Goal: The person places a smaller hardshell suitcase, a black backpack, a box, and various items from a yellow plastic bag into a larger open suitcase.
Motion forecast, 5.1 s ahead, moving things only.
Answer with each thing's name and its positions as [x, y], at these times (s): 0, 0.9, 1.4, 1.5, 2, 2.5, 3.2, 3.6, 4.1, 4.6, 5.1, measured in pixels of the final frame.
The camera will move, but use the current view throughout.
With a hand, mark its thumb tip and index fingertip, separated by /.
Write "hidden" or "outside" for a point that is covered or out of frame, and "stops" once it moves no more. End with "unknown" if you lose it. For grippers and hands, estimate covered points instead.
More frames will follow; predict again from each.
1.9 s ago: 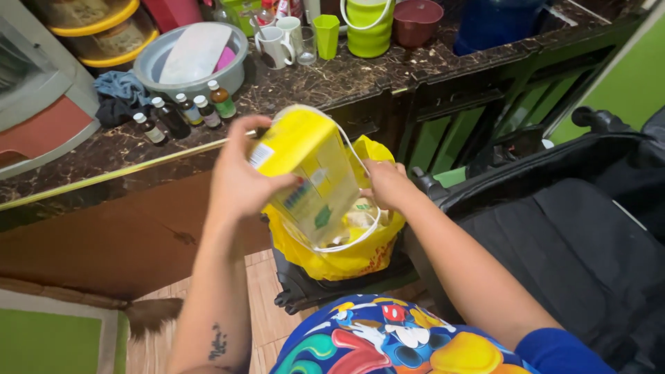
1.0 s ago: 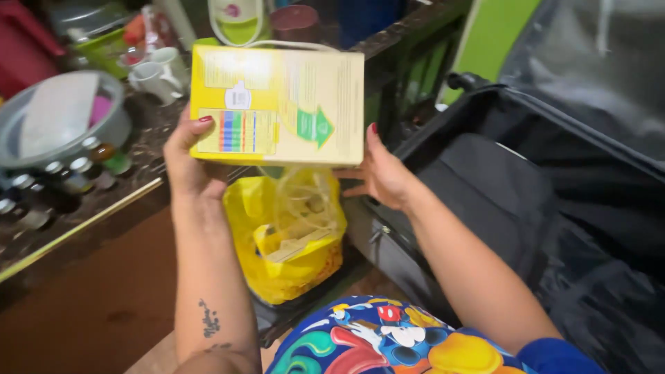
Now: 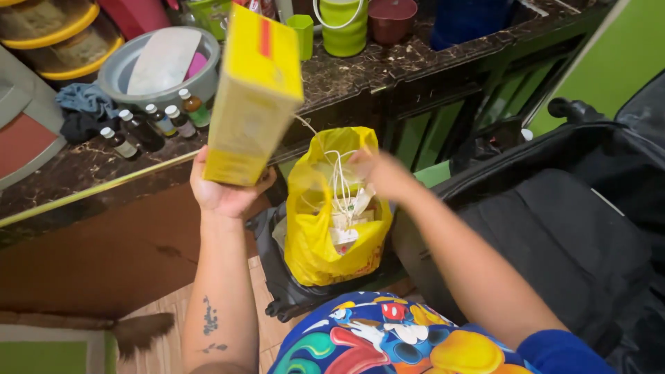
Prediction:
yellow Nido milk box: [255, 99] outside [641, 247] [646, 254] [646, 260] [623, 249] [637, 256] outside outside outside outside
white coiled cable: [341, 187] [340, 173] stops
left hand: [206, 146]/[236, 127] [489, 180]/[490, 163] [579, 225]/[607, 195] [576, 238]/[606, 212] [582, 243]/[610, 223] [553, 214]/[586, 198] [537, 264]/[565, 222] [601, 228]/[590, 218] [584, 345]/[570, 312] [512, 323]/[519, 313] [530, 328]/[541, 317]
right hand: [362, 175]/[355, 165] [587, 199]/[642, 159] [565, 279]/[628, 222] [566, 286]/[623, 230] [608, 288]/[664, 243] [628, 275]/[664, 246] [588, 280]/[648, 253] [605, 275]/[611, 257] outside outside outside

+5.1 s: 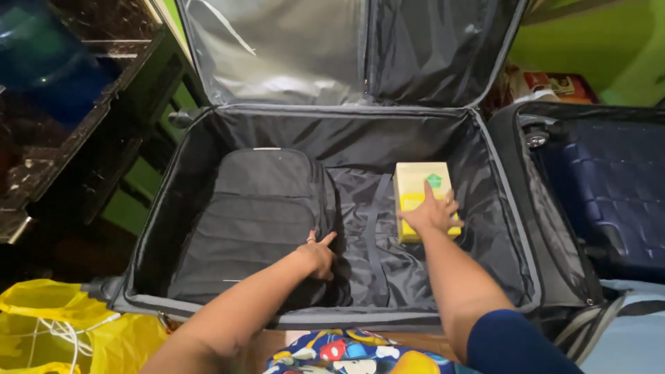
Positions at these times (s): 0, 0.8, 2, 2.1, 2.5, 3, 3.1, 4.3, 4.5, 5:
yellow Nido milk box: [426, 197] [441, 184] [457, 179] stops
white coiled cable: [62, 335] [62, 335] [62, 335] [62, 335] [62, 335] [62, 335] [62, 335] [50, 370] outside outside
yellow plastic bag: [73, 330] [73, 330] [73, 330] [73, 330] [73, 330] [91, 367] [92, 367] outside outside outside
left hand: [330, 281]/[333, 262] [335, 282]/[340, 262] [280, 258]/[283, 227] [232, 259]/[236, 233] [63, 353]/[50, 347] outside outside outside outside outside
right hand: [397, 217]/[431, 180] [411, 219]/[417, 175] [288, 214]/[282, 193] [236, 220]/[230, 206] [63, 344]/[42, 337] [120, 363]/[109, 309] [130, 355]/[118, 326] [81, 364]/[70, 337] [44, 357]/[45, 353] outside

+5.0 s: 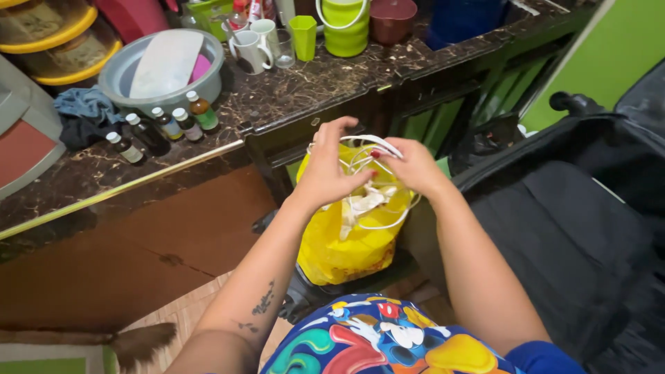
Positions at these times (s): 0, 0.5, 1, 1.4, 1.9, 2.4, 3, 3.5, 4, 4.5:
white coiled cable: [372, 177] [444, 173] [419, 129] [368, 175] [375, 192] [361, 167] [516, 206] outside outside hidden
yellow plastic bag: [350, 220] [350, 220] [350, 220] [350, 220] [350, 220] [375, 232] [381, 230] stops
left hand: [367, 171]/[350, 122] [413, 185]/[412, 176] [379, 142]/[378, 127] [358, 181]/[365, 179] [368, 201]/[361, 189] [363, 179]/[355, 170] [479, 199]/[475, 191] outside outside outside
right hand: [375, 155]/[373, 154] [493, 126]/[472, 133] [430, 248]/[406, 173] [403, 168]/[390, 168] [387, 202]/[386, 167] [395, 198]/[393, 174] [544, 263]/[557, 210] outside outside outside

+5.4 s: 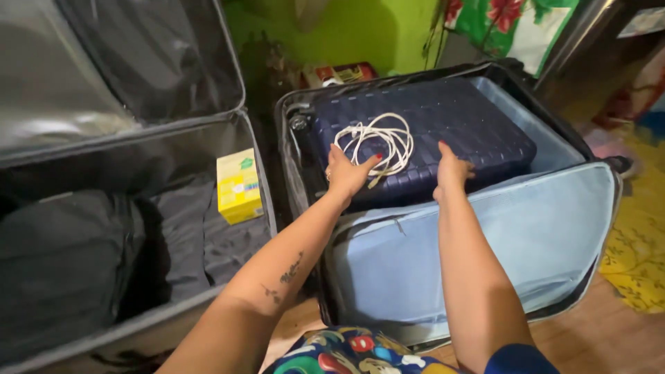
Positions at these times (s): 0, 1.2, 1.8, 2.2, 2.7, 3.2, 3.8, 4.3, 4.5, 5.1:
left hand: [379, 158]/[328, 143] outside/[27, 368] outside outside outside outside outside outside outside outside
right hand: [439, 142]/[475, 169] outside outside outside outside outside outside outside outside outside

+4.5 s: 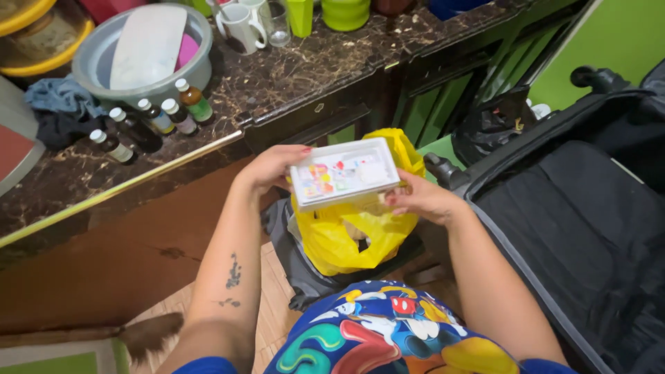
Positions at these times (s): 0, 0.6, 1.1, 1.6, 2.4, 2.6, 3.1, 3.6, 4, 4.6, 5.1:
open white phone box: [344, 173] [419, 154] [615, 242] outside hidden hidden hidden hidden hidden hidden hidden
left hand: [304, 153]/[313, 152] [363, 131]/[369, 104] [536, 196]/[562, 153] outside outside outside outside outside outside [568, 343]/[570, 320] [370, 226]/[369, 212]
right hand: [393, 194]/[383, 173] [470, 176]/[466, 141] [618, 318]/outside outside unknown

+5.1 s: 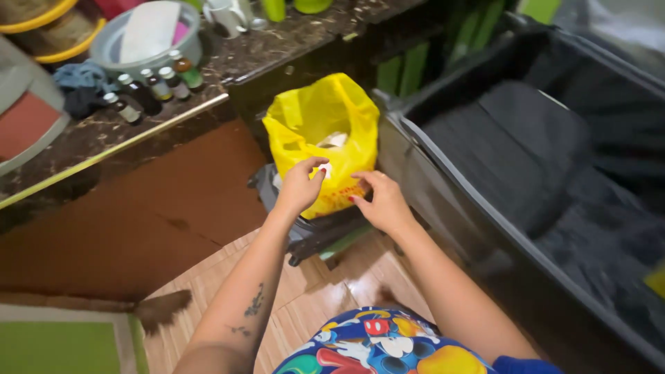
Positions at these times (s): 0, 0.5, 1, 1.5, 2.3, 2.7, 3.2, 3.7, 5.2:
yellow Nido milk box: hidden hidden hidden hidden [324, 164] [296, 147] [332, 124] [403, 106] outside
yellow plastic bag: [324, 143] [314, 155] [317, 172] [321, 163] [310, 162] [310, 162] [310, 162] [310, 162] hidden
left hand: [326, 172]/[326, 162] [310, 182]/[309, 180] [308, 178]/[305, 179] [306, 168]/[310, 177] [298, 157]/[309, 161] [250, 156]/[272, 157] [275, 126]/[306, 132] [368, 127]/[375, 74] outside
right hand: [354, 199]/[355, 178] [325, 196]/[330, 186] [342, 188]/[345, 147] [359, 174]/[362, 143] [351, 175]/[358, 134] [339, 164]/[342, 124] [334, 135]/[335, 88] [437, 117]/[424, 109] outside

